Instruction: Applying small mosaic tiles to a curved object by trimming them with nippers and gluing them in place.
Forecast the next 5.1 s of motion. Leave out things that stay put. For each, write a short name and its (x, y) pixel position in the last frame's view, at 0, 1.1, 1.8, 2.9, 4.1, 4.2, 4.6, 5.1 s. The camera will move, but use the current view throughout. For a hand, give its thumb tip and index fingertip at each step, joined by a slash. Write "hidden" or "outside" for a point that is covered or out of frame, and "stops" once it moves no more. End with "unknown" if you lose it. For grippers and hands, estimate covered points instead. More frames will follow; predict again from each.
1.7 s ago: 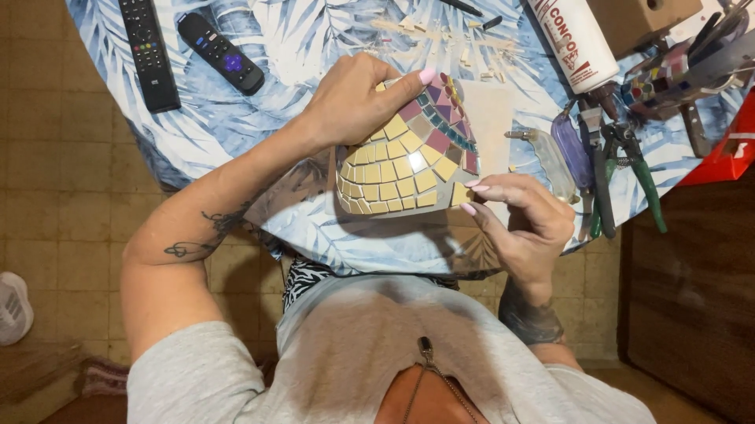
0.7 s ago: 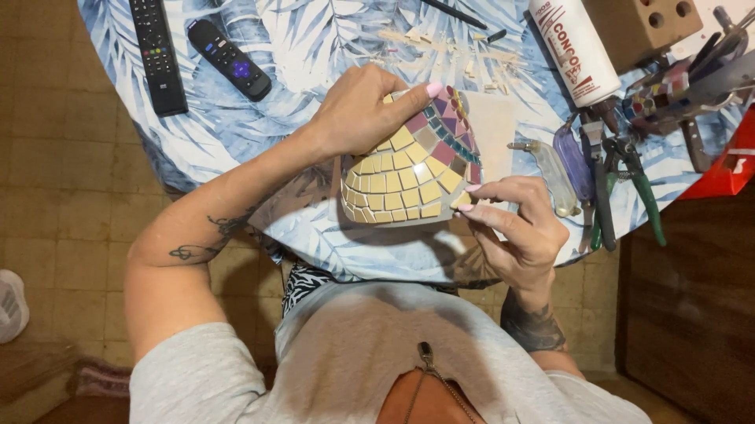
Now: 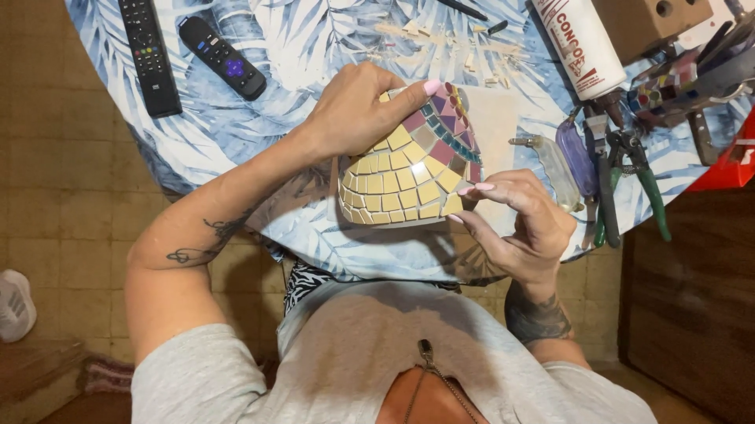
left hand: (435, 85)/(397, 131) (435, 89)/(399, 134) (436, 89)/(377, 127) (436, 89)/(383, 129) (433, 91)/(389, 133) (433, 91)/(391, 133) (432, 90)/(386, 132) (433, 90)/(393, 133)
right hand: (452, 209)/(482, 187) (449, 213)/(477, 196) (457, 222)/(477, 211) (461, 216)/(464, 211) (453, 215)/(472, 199) stops

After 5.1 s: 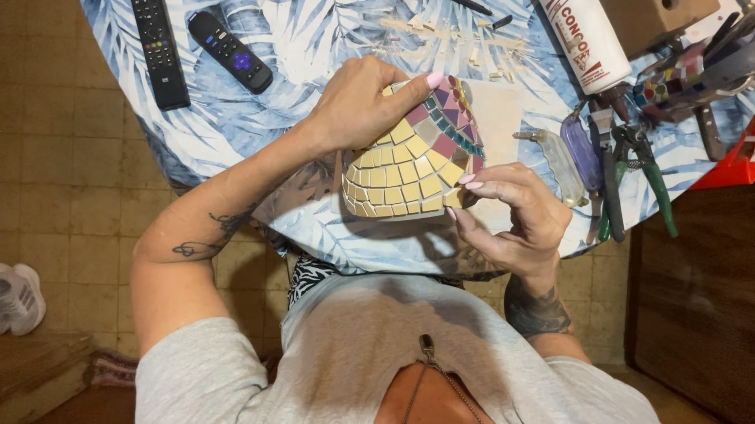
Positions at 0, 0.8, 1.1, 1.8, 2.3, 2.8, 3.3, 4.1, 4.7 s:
mosaic-covered curved pot: (413, 152) (412, 153) (412, 152) (412, 153) (412, 152) (412, 153) (412, 156) (420, 169) (416, 154)
small yellow mosaic tile: (453, 198) (452, 202) (450, 201) (482, 198) (474, 191) (497, 194) (487, 192) (504, 84) (510, 104)
left hand: (437, 77)/(398, 123) (436, 79)/(400, 123) (434, 80)/(393, 122) (434, 79)/(391, 123) (433, 79)/(388, 121) (434, 79)/(389, 123) (434, 83)/(378, 121) (412, 106)/(378, 147) (406, 94)/(374, 134)
right hand: (454, 200)/(474, 186) (450, 207)/(470, 193) (450, 204)/(471, 188) (479, 197)/(496, 192) (479, 194)/(490, 186) (490, 197)/(508, 192) (479, 197)/(504, 190) (498, 86)/(500, 84) (495, 116)/(507, 88)

